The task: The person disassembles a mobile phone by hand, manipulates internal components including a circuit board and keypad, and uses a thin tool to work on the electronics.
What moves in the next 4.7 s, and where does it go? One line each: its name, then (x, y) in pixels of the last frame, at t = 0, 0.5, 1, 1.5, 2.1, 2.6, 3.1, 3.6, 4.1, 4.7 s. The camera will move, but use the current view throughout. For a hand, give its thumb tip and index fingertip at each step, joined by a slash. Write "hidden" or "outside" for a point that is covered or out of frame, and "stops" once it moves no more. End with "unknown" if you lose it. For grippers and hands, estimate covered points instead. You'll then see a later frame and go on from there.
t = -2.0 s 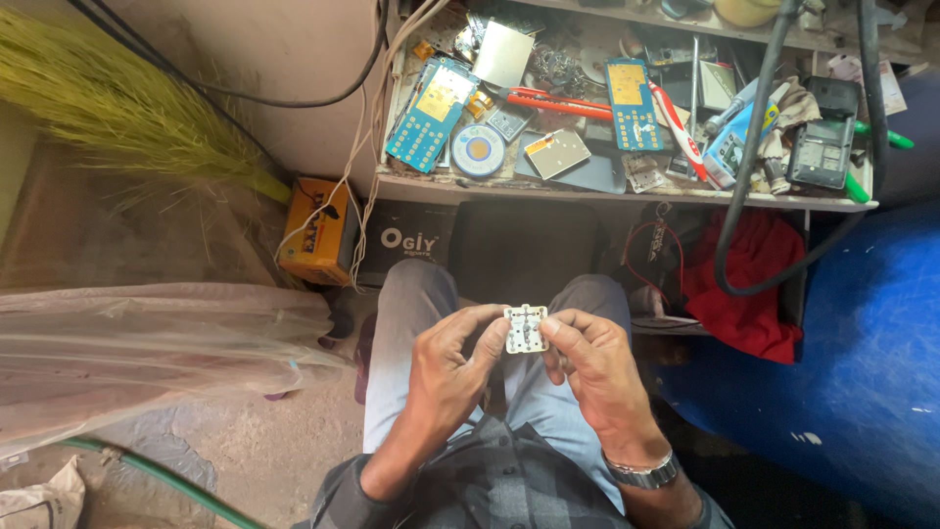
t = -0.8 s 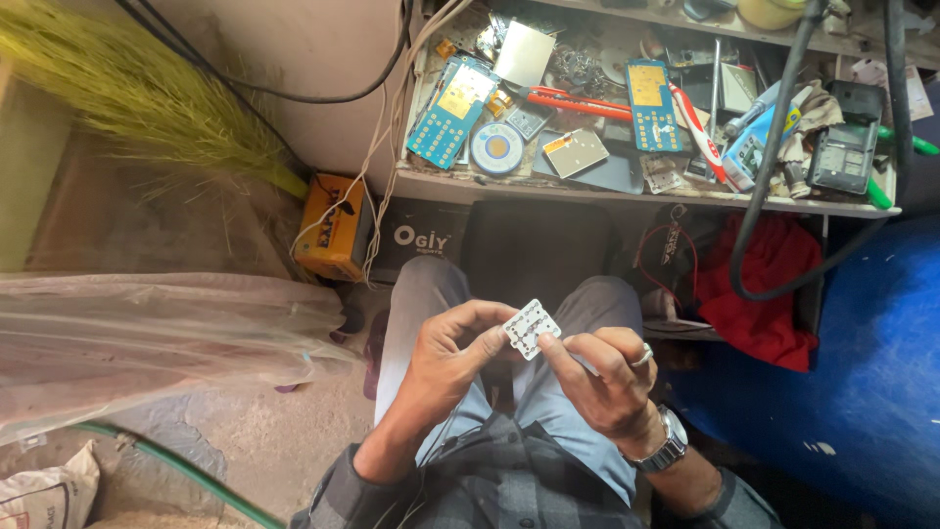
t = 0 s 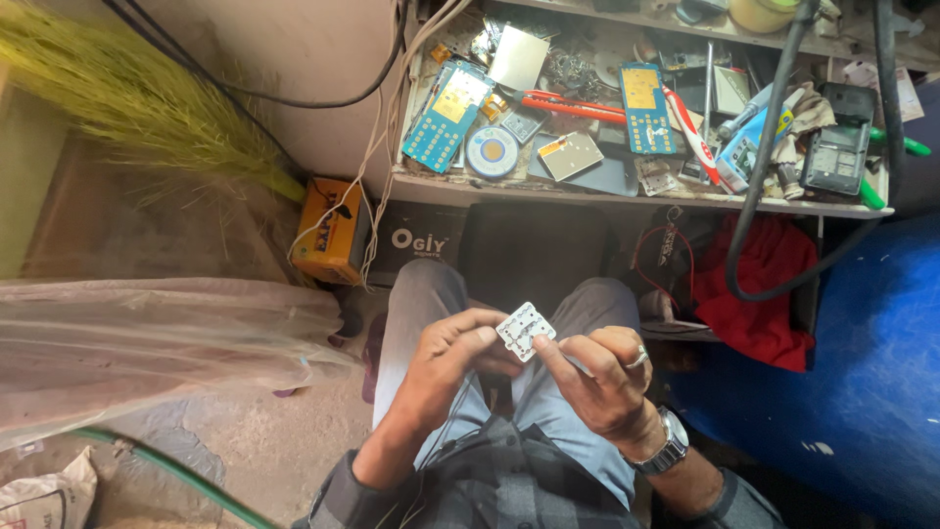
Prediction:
small white keypad membrane: (524, 331) (527, 332) (522, 319) (509, 308) (504, 310) (506, 311) (508, 306) (517, 312) stops
thin metal spudger tool: (708, 91) (708, 91) (708, 91) (708, 91) (708, 91) (719, 101) (746, 100) (668, 303) (619, 334) (623, 335)
left hand: (494, 331)/(518, 324) (514, 324)/(529, 336) (501, 314)/(528, 315) (493, 300)/(520, 290) (484, 304)/(512, 295) (485, 303)/(513, 293) (488, 299)/(516, 290) (499, 303)/(526, 294) (506, 311)/(530, 300) (504, 310)/(531, 301)
right hand: (544, 349)/(537, 338) (544, 351)/(534, 339) (545, 342)/(534, 325) (547, 325)/(522, 309) (724, 187)/(733, 178) (709, 137)/(729, 141) (757, 149)/(763, 169) (588, 309)/(584, 302) (545, 329)/(547, 320) (549, 325)/(550, 318)

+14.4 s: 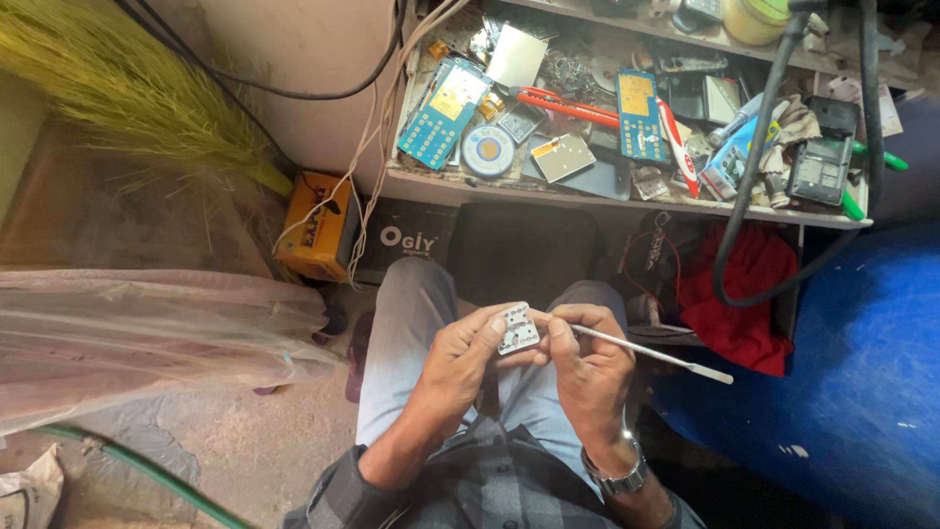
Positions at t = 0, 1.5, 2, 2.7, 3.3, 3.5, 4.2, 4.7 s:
thin metal spudger tool: (630, 345) (621, 345) (617, 348) (616, 350) stops
left hand: (499, 315)/(530, 310) (499, 320)/(527, 313) (504, 326)/(528, 314) (506, 330)/(529, 315) stops
right hand: (555, 323)/(556, 316) (542, 329)/(543, 320) (537, 330)/(537, 320) (539, 334)/(540, 322) (532, 336)/(533, 328) stops

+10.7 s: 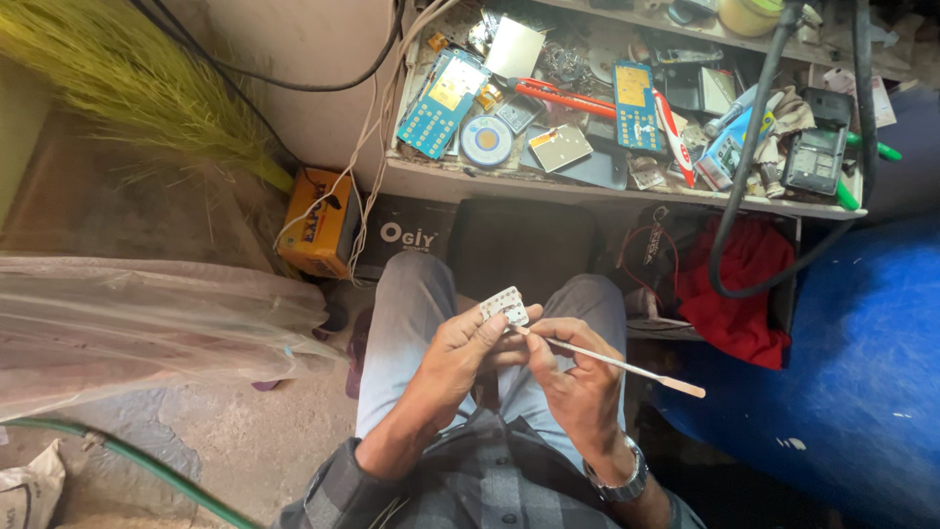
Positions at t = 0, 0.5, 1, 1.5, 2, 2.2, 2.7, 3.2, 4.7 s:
small white keypad membrane: (504, 310) (506, 312) (507, 309) (504, 310) (496, 312) (484, 309) (470, 309) (485, 295) (600, 261)
thin metal spudger tool: (609, 361) (613, 363) (609, 364) (612, 364) (762, 278) (804, 185) (750, 124) (752, 103) (752, 103)
large blue phone circuit board: (444, 104) (444, 104) (444, 104) (444, 104) (444, 104) (444, 104) (444, 104) (444, 104) (470, 98)
left hand: (499, 315)/(524, 306) (500, 315)/(526, 308) (488, 308)/(526, 302) (486, 310)/(520, 303) (475, 306)/(515, 293) (467, 309)/(497, 295) (458, 306)/(475, 287) (477, 290)/(476, 266) (481, 131)/(430, 48)
right hand: (532, 338)/(537, 331) (538, 340)/(539, 332) (533, 335)/(536, 323) (538, 341)/(540, 333) (668, 281)/(673, 266) (742, 231)/(749, 217) (740, 160)/(758, 157) (675, 189)/(692, 189) (617, 274)/(616, 266)

